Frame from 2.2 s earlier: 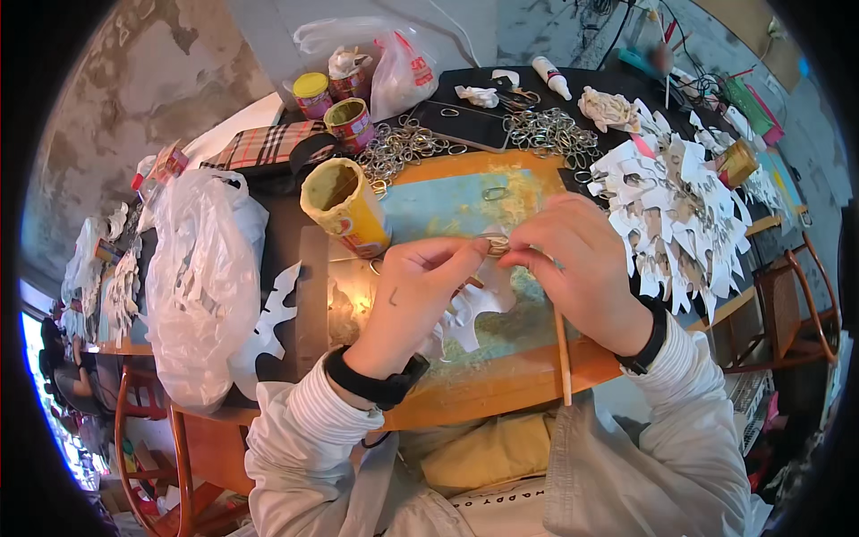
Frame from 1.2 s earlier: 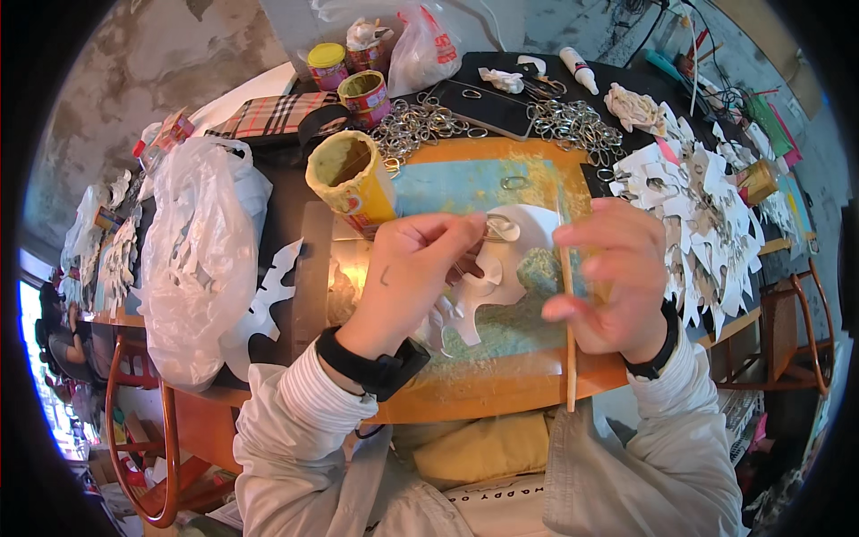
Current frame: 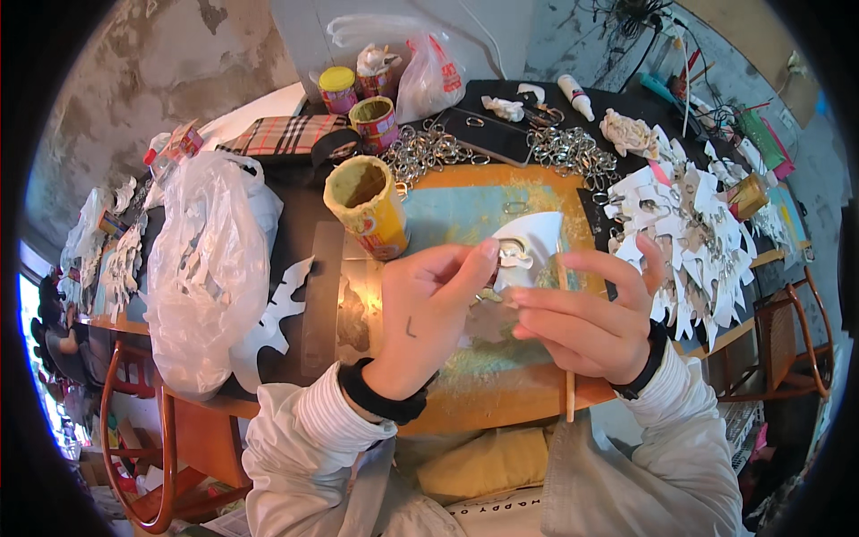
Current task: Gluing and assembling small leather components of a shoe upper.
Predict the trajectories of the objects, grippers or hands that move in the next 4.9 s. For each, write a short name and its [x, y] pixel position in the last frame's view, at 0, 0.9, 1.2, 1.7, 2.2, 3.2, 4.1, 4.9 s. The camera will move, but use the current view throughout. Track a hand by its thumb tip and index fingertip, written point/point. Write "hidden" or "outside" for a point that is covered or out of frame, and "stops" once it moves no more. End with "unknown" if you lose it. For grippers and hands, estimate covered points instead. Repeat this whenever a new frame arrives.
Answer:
white leather shoe piece with metal rings: [521, 262] [514, 288] [513, 298] [528, 288] [511, 299] [525, 305] [513, 313] [515, 317]
left hand: [484, 249]/[491, 270] [501, 256]/[506, 265] [515, 271]/[509, 267] [523, 278]/[520, 274] [509, 269]/[516, 256] [518, 263]/[530, 254] [512, 270]/[522, 261] [510, 274]/[519, 262]
right hand: [534, 318]/[533, 311] [527, 306]/[528, 277] [532, 275]/[553, 249] [555, 262]/[559, 261] [532, 281]/[545, 268] [560, 260]/[571, 240] [550, 285]/[533, 273] [544, 284]/[544, 278]

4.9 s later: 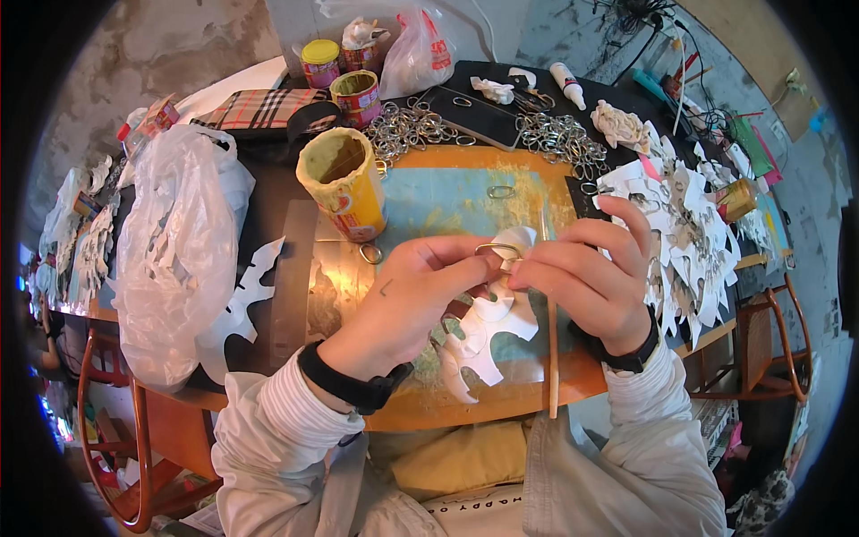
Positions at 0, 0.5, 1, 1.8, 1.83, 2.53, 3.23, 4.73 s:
white leather shoe piece with metal rings: [498, 310] [490, 304] [478, 303] [482, 305] [482, 306] [479, 321] [475, 294] [485, 225]
left hand: [494, 264]/[503, 252] [492, 261]/[504, 242] [483, 262]/[467, 191] [501, 267]/[492, 227] [503, 269]/[495, 239] [507, 285]/[500, 273] [484, 243]/[484, 250] [472, 242]/[465, 227]
right hand: [530, 277]/[531, 271] [518, 249]/[525, 246] [511, 259]/[526, 251] [515, 249]/[520, 250] [514, 248]/[519, 253] [513, 264]/[513, 249] [527, 262]/[530, 248] [512, 256]/[517, 237]

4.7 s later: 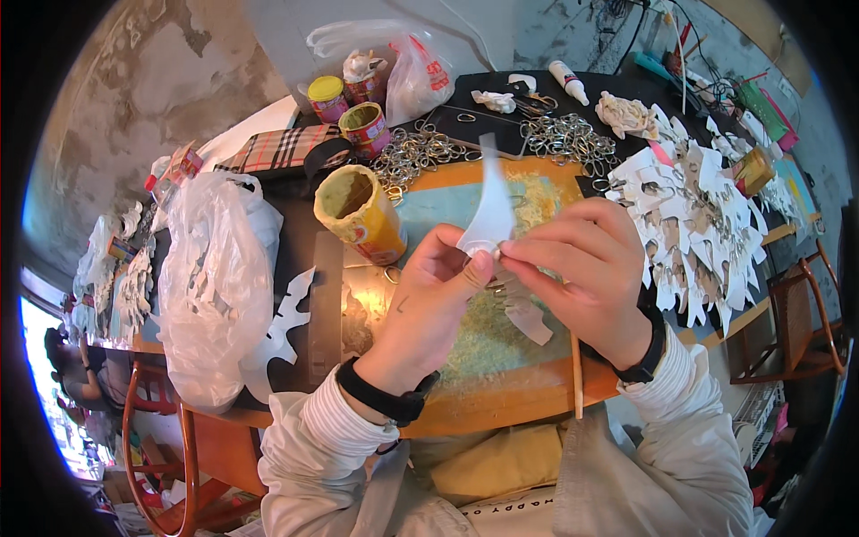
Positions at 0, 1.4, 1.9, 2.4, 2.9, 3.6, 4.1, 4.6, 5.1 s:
white leather shoe piece with metal rings: [491, 239] [484, 238] [483, 228] [484, 240] [474, 239] [504, 248] [497, 246] [505, 270] [513, 275]
left hand: [480, 256]/[475, 242] [489, 276]/[492, 246] [493, 259]/[495, 259] [497, 271]/[499, 258] [483, 267]/[484, 251] [504, 270]/[489, 257] [465, 239]/[457, 213] [480, 296]/[485, 275] [481, 288]/[485, 279]
right hand: [521, 265]/[520, 247] [520, 263]/[539, 250] [520, 277]/[536, 268] [523, 265]/[544, 252] [506, 283]/[514, 247] [513, 273]/[518, 281] [510, 297]/[506, 216] [508, 298]/[490, 225] [508, 302]/[491, 241]

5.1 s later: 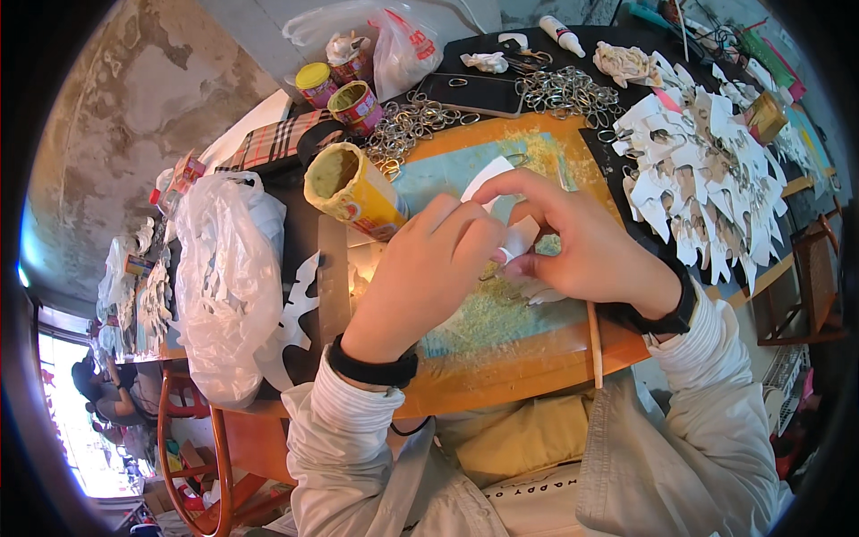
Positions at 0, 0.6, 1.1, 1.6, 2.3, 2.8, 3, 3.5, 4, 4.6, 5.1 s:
white leather shoe piece with metal rings: [515, 236] [514, 235] [494, 194] [498, 205] [499, 216] [510, 201] [507, 232] [526, 223] [519, 212] [487, 203] [508, 223]
left hand: [483, 252]/[486, 243] [500, 240]/[481, 224] [506, 247]/[481, 224] [498, 235]/[490, 236] [488, 217]/[481, 219] [515, 242]/[505, 256] [495, 226]/[493, 240] [500, 247]/[501, 239] [515, 268]/[504, 257] [500, 248]/[495, 229] [500, 240]/[503, 224]
right hand: [513, 265]/[487, 202] [511, 277]/[479, 188] [517, 246]/[525, 130] [520, 241]/[525, 246] [503, 248]/[508, 246] [507, 210]/[526, 237] [506, 210]/[508, 235] [524, 189]/[512, 186] [513, 211]/[504, 191] [513, 232]/[510, 217] [530, 228]/[522, 205]

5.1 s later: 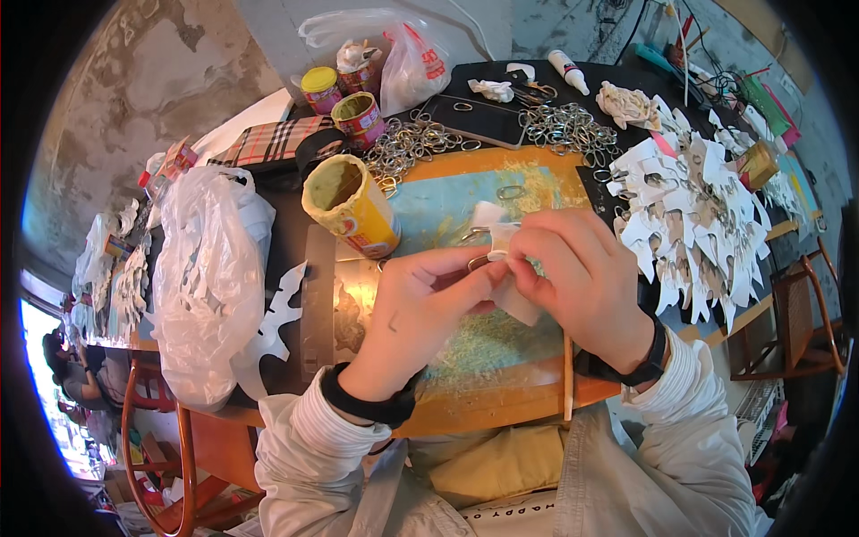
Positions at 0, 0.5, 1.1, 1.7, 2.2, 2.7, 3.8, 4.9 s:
white leather shoe piece with metal rings: [503, 255] [508, 244] [505, 245] [506, 262] [506, 252] [508, 250] [503, 252] [480, 226]
left hand: [494, 271]/[497, 255] [496, 264]/[501, 246] [507, 274]/[512, 263] [475, 264]/[474, 262] [465, 241]/[480, 263] [494, 275]/[488, 271] [496, 277]/[491, 281] [479, 264]/[474, 245]
right hand: [524, 262]/[521, 240] [521, 271]/[522, 250] [518, 250]/[540, 202] [489, 286]/[484, 281] [484, 302]/[478, 290] [485, 324]/[474, 259] [500, 250]/[498, 250] [502, 272]/[494, 256]

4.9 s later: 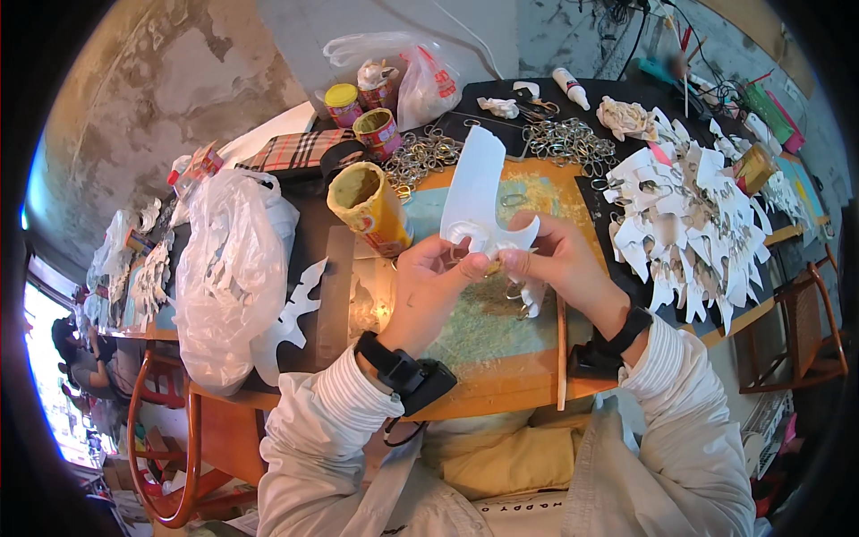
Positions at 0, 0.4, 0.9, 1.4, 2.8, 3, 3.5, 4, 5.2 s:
white leather shoe piece with metal rings: [483, 226] [482, 232] [591, 165] [646, 169] hidden hidden hidden hidden hidden
small white spray bottle: [570, 87] [570, 87] [570, 87] [570, 87] [569, 87] [575, 77] [461, 225] [450, 240] [475, 251]
left hand: [481, 258]/[478, 243] [474, 249]/[478, 232] [470, 239]/[487, 226] [497, 251]/[502, 250] [503, 271]/[506, 269] [503, 269]/[503, 268] [488, 261]/[447, 181] [476, 267]/[434, 180] [473, 274]/[484, 211]
right hand: [500, 264]/[495, 252] [501, 263]/[498, 259] [607, 203]/[607, 189] [652, 144]/[656, 144] [579, 104]/[586, 93] [587, 71]/[593, 68] [482, 189]/[461, 189] [491, 190]/[463, 193] [493, 206]/[487, 213]

